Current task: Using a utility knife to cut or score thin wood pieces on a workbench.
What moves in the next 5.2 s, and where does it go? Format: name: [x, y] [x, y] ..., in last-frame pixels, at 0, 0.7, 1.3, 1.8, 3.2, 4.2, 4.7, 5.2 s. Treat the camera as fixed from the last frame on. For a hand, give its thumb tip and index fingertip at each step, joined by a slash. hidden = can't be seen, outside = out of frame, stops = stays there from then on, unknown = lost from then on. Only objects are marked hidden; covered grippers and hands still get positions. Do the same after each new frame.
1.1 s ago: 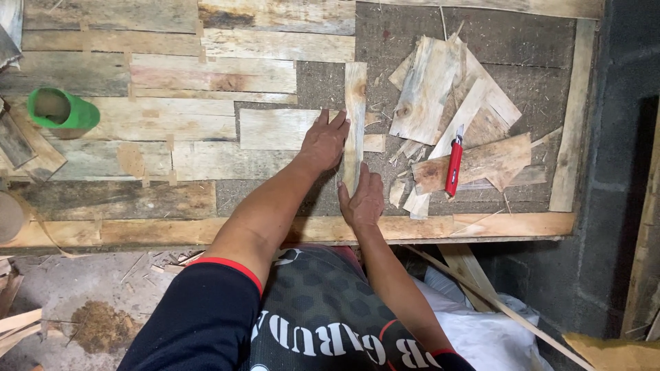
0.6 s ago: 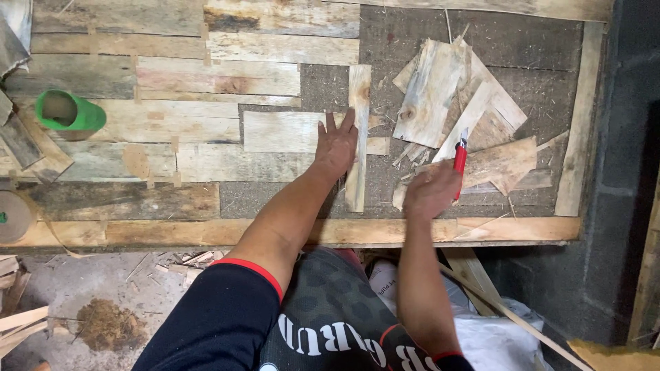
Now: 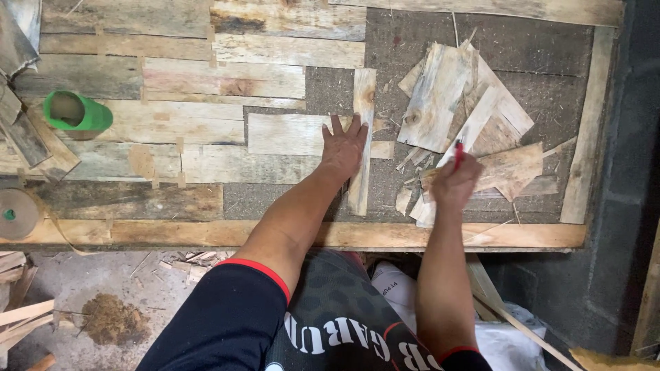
red utility knife: [459, 158] [373, 138] [373, 149] [372, 137] [372, 141] [373, 173] [385, 181] [396, 174]
left hand: [349, 159]/[364, 122] [349, 155]/[362, 122] [346, 152]/[363, 121] [348, 151]/[363, 120] [348, 151]/[363, 120] [354, 159]/[365, 122] [360, 161]/[362, 118] [323, 149]/[333, 117]
right hand: [451, 162]/[459, 158] [376, 142]/[376, 132] [382, 157]/[375, 146] [376, 145]/[377, 131] [379, 151]/[376, 139] [381, 182]/[376, 169] [366, 196]/[378, 179] [369, 188]/[390, 173]

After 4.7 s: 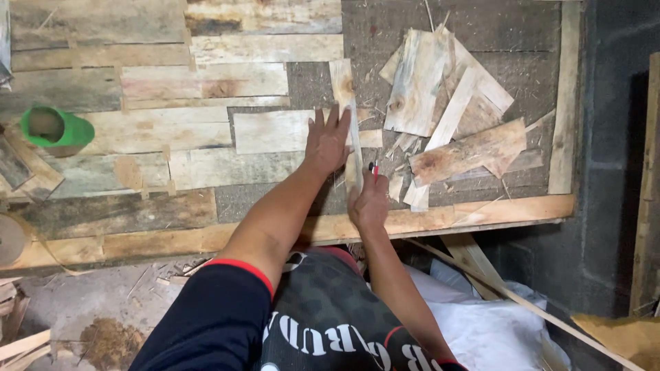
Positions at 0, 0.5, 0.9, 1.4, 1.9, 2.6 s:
red utility knife: [373, 170] [383, 162] [407, 165] [368, 164] [361, 164] [360, 162]
long narrow wood strip: [351, 131] [348, 129] [383, 126] [342, 129] stops
wide pale veneer piece with a knot: [303, 131] [305, 130] [308, 131] [319, 129] stops
left hand: [347, 153]/[344, 111] [309, 144]/[316, 111] [307, 149]/[315, 111] [317, 146]/[327, 109] [318, 157]/[332, 117] [322, 148]/[332, 118]
right hand: [356, 187]/[366, 169] [358, 179]/[377, 163] [379, 179]/[400, 166] [342, 181]/[361, 163] [332, 184]/[354, 161] [332, 183]/[353, 160]

